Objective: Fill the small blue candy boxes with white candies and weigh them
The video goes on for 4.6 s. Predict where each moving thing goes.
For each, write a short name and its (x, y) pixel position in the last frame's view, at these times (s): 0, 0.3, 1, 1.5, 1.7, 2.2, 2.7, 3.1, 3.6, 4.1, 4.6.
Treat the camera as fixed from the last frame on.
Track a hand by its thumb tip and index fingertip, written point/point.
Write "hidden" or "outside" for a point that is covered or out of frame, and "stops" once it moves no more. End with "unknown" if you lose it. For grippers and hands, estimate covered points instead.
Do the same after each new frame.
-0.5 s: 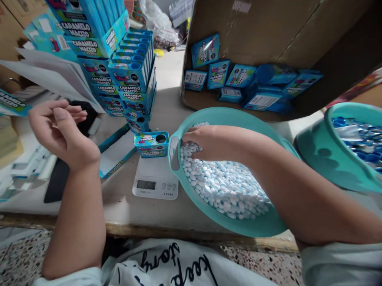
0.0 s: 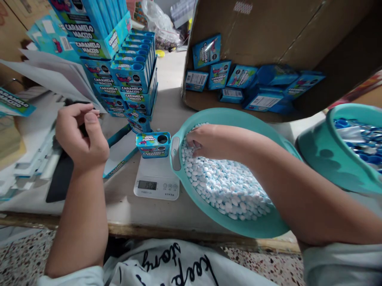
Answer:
small blue candy box: (153, 145) (153, 145) (153, 145) (153, 145) (153, 145) (153, 145) (153, 145) (153, 145) (153, 145) (157, 142) (122, 126)
left hand: (92, 117)/(91, 107) (98, 116)/(98, 107) (102, 116)/(103, 109) (110, 119)/(110, 112) (110, 118)/(112, 113) (112, 118)/(118, 119) (112, 117)/(118, 118) (117, 119)/(121, 119) (118, 120)/(122, 120) (167, 148)/(165, 126) (140, 129)/(127, 123)
right hand: (195, 153)/(194, 149) (195, 154)/(193, 151) (194, 139)/(198, 144) (170, 132)/(163, 138) (178, 128)/(169, 131) (180, 129)/(171, 134) (175, 130)/(169, 135) (183, 123)/(169, 122) (188, 137)/(187, 136) (187, 141)/(189, 140) (189, 143)/(190, 141)

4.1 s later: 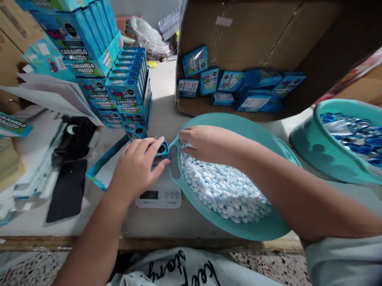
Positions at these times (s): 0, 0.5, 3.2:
small blue candy box: (155, 152) (120, 139) (134, 138)
left hand: (165, 157)/(161, 136) (137, 140)/(124, 136) (143, 146)/(121, 116)
right hand: (185, 148)/(186, 146) (186, 150)/(187, 147) (225, 95)/(245, 85)

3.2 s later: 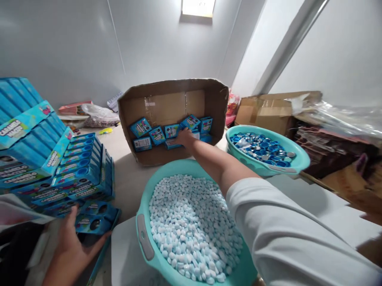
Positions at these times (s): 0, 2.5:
left hand: (106, 227)/(73, 203) (81, 254)/(61, 216)
right hand: (171, 144)/(180, 133) (232, 191)/(233, 180)

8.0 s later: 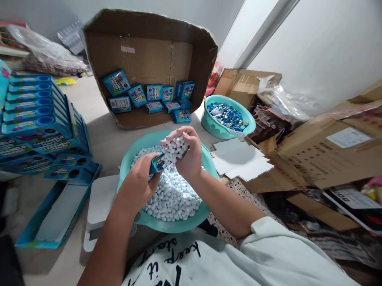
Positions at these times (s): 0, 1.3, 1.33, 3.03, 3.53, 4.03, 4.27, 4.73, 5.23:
small blue candy box: (156, 165) (148, 160) (148, 160) (147, 155) (151, 156) (153, 157) (156, 159) stops
handful of white candies: (176, 148) (169, 152) (169, 152) hidden hidden hidden hidden hidden hidden
handful of white candies: hidden hidden hidden hidden hidden (174, 153) (181, 141) (177, 144) (171, 149)
left hand: (159, 169)/(160, 155) (153, 162)/(148, 150) (153, 162)/(148, 150) (149, 161)/(140, 149) (154, 161)/(147, 150) (152, 162)/(148, 150) (153, 165)/(154, 152) (154, 169)/(159, 155) (157, 168)/(157, 152)
right hand: (183, 132)/(179, 133) (156, 153)/(153, 152) (156, 155)/(152, 151) (156, 157)/(153, 154) (157, 154)/(152, 162) (175, 138)/(173, 143) (185, 127)/(184, 133) (186, 121)/(180, 136) (181, 126)/(174, 138)

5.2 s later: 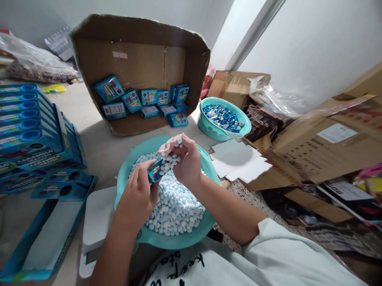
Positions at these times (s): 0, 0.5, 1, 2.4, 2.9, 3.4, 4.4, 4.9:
small blue candy box: (156, 171) (156, 169) (149, 168) (99, 181) (94, 209) stops
small blue candy box: (178, 120) (178, 120) (178, 120) (178, 120) (177, 119) (183, 168) (161, 176) (147, 166)
left hand: (156, 178)/(155, 162) (158, 176)/(154, 163) (152, 173)/(146, 159) (119, 185)/(87, 173) (84, 233)/(43, 225) (173, 214)/(148, 170) (164, 177)/(152, 164) (155, 168)/(138, 159)
right hand: (180, 135)/(172, 147) (180, 128)/(155, 143) (157, 162)/(155, 158) (165, 140)/(158, 142) (164, 116)/(175, 111) (179, 181)/(165, 144) unknown

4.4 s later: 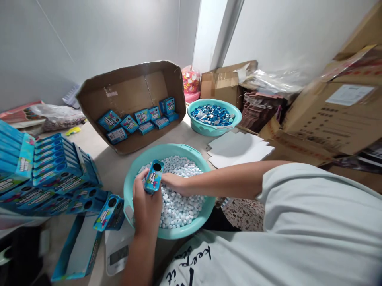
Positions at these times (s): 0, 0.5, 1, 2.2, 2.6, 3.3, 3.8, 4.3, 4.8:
small blue candy box: (154, 177) (142, 172) (155, 176) (157, 178) (156, 177) (140, 176) (143, 177) (151, 177) (151, 177)
handful of white candies: hidden (161, 176) (172, 151) (164, 160) hidden hidden hidden hidden hidden
handful of white candies: hidden hidden hidden hidden hidden hidden (165, 179) (165, 153) (160, 153)
left hand: (157, 178)/(148, 171) (150, 173)/(137, 169) (158, 181)/(150, 171) (162, 183)/(153, 175) (160, 181)/(152, 172) (150, 178)/(138, 173) (150, 179)/(140, 173) (156, 181)/(149, 173) (156, 180)/(148, 173)

